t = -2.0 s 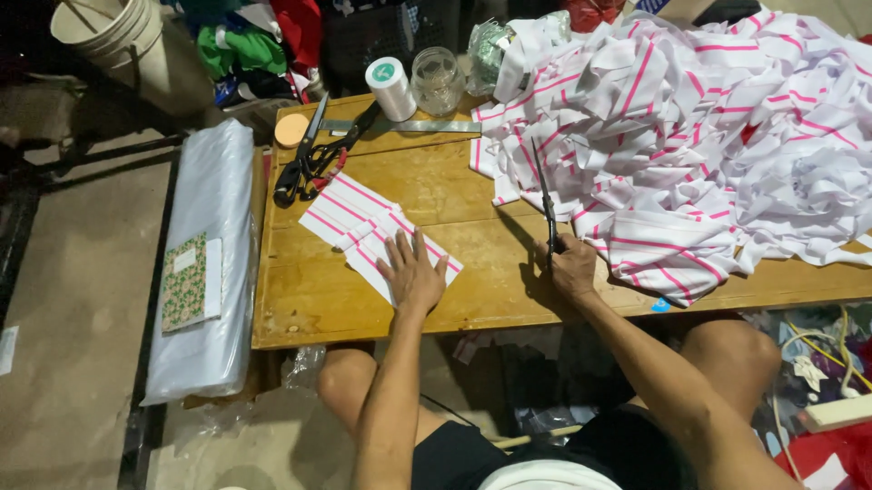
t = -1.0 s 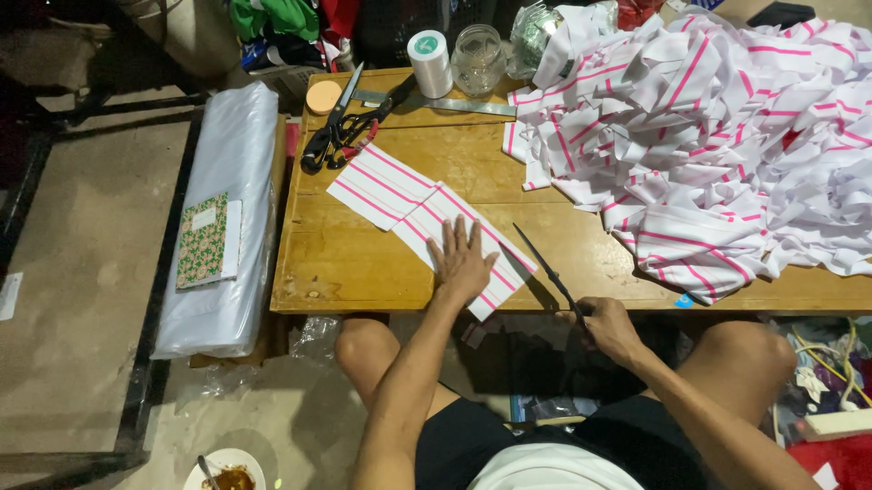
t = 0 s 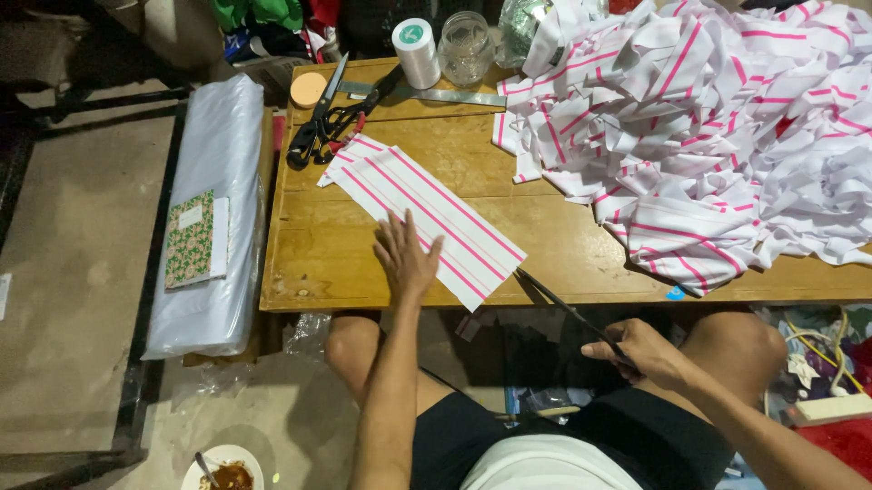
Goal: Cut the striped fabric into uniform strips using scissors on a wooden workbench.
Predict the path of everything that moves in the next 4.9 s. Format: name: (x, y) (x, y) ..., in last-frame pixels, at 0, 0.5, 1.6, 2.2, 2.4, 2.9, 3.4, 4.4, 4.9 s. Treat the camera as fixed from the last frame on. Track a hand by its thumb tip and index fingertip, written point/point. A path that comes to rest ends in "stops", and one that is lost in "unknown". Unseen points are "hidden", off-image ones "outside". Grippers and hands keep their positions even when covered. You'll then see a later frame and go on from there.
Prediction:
black tailor scissors: (578, 318) (558, 316) (544, 303) (540, 299) (541, 299) (526, 286) (516, 274) (488, 249) (478, 243)
left hand: (441, 235)/(406, 210) (484, 274)/(451, 247) (489, 280)/(454, 247) (493, 281)/(455, 248) (494, 281)/(455, 248) (493, 280)/(456, 248) (494, 282)/(457, 248) (483, 303)/(462, 252) (487, 297)/(462, 254)
right hand: (584, 351)/(613, 361) (561, 340)/(582, 352) (538, 326)/(561, 334) (534, 316)/(555, 330) (542, 321)/(560, 330) (520, 304)/(539, 314) (510, 290)/(527, 301) (483, 268)/(499, 280) (476, 254)/(494, 266)

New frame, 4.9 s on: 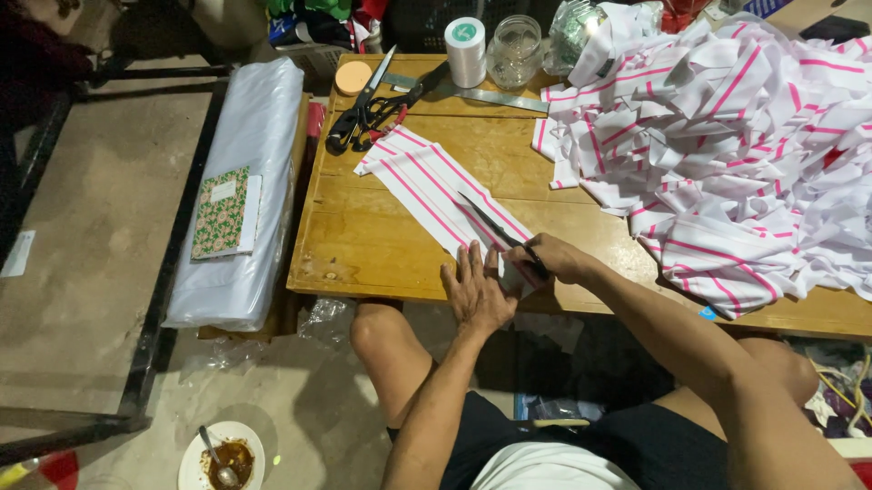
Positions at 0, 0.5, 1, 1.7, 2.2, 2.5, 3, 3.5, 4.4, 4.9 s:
black tailor scissors: (511, 241) (499, 230) (492, 221) (515, 235) (574, 279) (576, 283) (561, 272) (553, 266) (530, 248) (520, 240)
white fabric panel with pink stripes: (446, 204) (447, 203) (450, 202) (468, 218) (501, 248) stops
left hand: (514, 295)/(493, 250) (513, 294)/(493, 252) (514, 291)/(494, 259) (551, 314)/(530, 287) (501, 258)/(468, 225) (503, 262)/(463, 228) stops
right hand: (508, 252)/(524, 266) (494, 245)/(514, 256) (487, 237)/(504, 247) (514, 254)/(529, 263) (582, 302)/(601, 311) (577, 308)/(601, 315) (557, 291)/(579, 301) (543, 289)/(564, 298) (538, 270)/(551, 278) (523, 263)/(540, 270)

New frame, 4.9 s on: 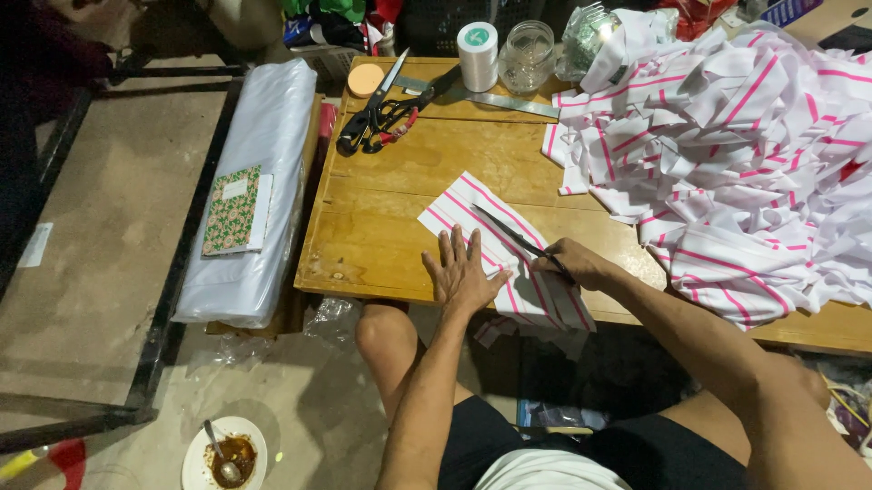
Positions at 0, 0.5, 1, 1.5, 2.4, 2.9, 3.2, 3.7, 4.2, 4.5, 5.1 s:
black tailor scissors: (527, 246) (519, 239) (512, 234) (506, 225) (570, 222) (591, 257) (593, 252) (606, 248) (623, 244) (610, 243) (616, 239)
white fabric panel with pink stripes: (505, 253) (504, 254) (504, 255) (503, 254) (487, 259) (425, 235) (420, 232) (415, 230) (415, 230) (426, 241) (443, 248)
narrow white strip with a pink stripe: hidden hidden hidden hidden (527, 257) (527, 257) (527, 257) (518, 257) (581, 189) (573, 191) (573, 191)
left hand: (510, 273)/(476, 234) (506, 276)/(476, 234) (505, 280)/(476, 234) (506, 278)/(477, 235) (497, 265)/(470, 228) (405, 219)/(381, 209) (405, 227)/(386, 205) (532, 282)/(533, 270) (566, 213)/(575, 184) (530, 296)/(509, 264) (496, 239)/(490, 215)
right hand: (530, 269)/(546, 277) (516, 259)/(536, 269) (508, 251)/(526, 260) (503, 244)/(520, 252) (584, 262)/(585, 252) (617, 288)/(619, 288) (611, 283)/(616, 281) (609, 295)/(621, 276) (607, 278)/(628, 275) (601, 283)/(622, 276) (599, 279)/(625, 283)

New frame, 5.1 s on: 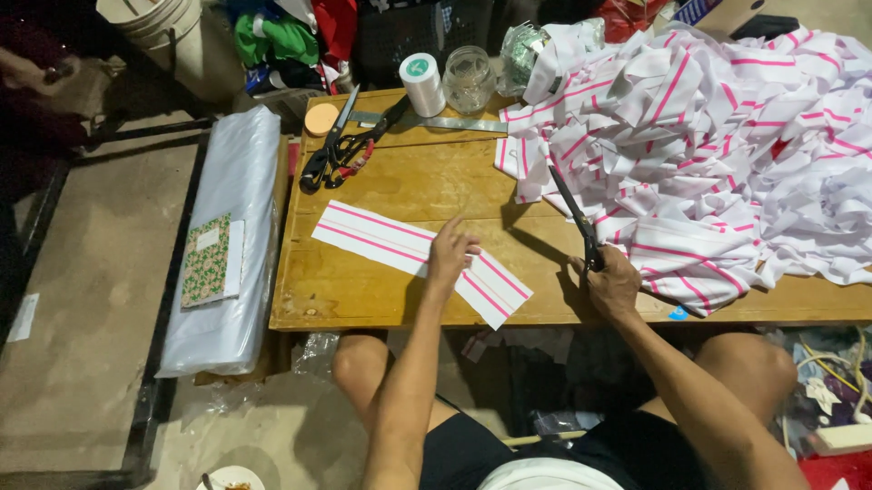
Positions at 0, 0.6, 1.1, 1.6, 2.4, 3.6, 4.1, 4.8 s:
black tailor scissors: (580, 220) (577, 228) (575, 228) (575, 231) (577, 235) (580, 327) (578, 331) (568, 327)
white fabric panel with pink stripes: (420, 253) (420, 253) (426, 255) (444, 262) (434, 243) (436, 235) stops
narrow white strip with a pink stripe: (531, 178) (536, 102) (492, 125) stops
left hand: (466, 235)/(458, 214) (528, 90)/(535, 71) (518, 281)/(498, 237) (421, 239)/(385, 224) (455, 260)/(422, 232) (519, 313)/(513, 311) stops
right hand: (570, 260)/(596, 261) (563, 265)/(596, 261) (567, 265)/(593, 261) (570, 266)/(594, 262) (568, 269)/(593, 263) (589, 357)/(620, 366) (587, 360)/(619, 368) (573, 354)/(599, 360)

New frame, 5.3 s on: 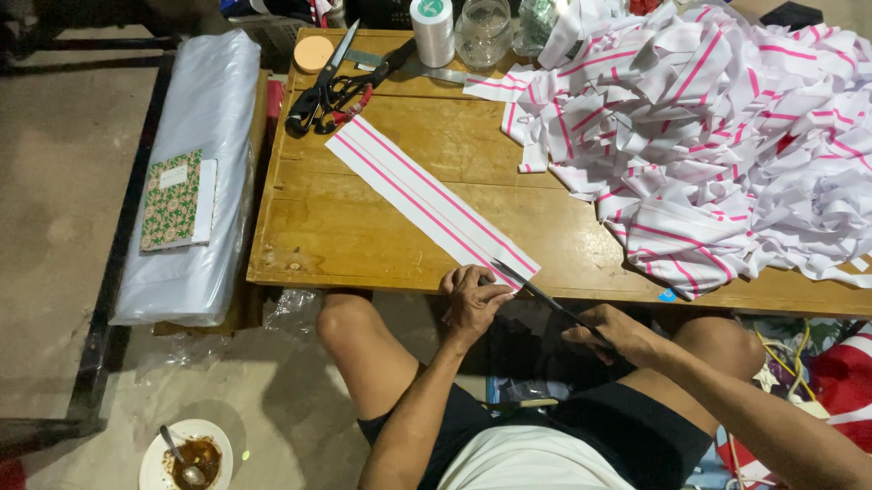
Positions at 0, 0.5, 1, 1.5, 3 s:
black tailor scissors: (556, 306) (549, 299) (539, 292) (524, 281) (501, 258)
left hand: (513, 297)/(509, 292) (513, 298)/(509, 294) (513, 298)/(510, 296) (513, 301)/(512, 297) (485, 275)/(435, 228)
right hand: (559, 333)/(586, 344) (555, 330)/(582, 336) (539, 319)/(562, 326) (528, 303)/(546, 312) (506, 284)/(523, 297)

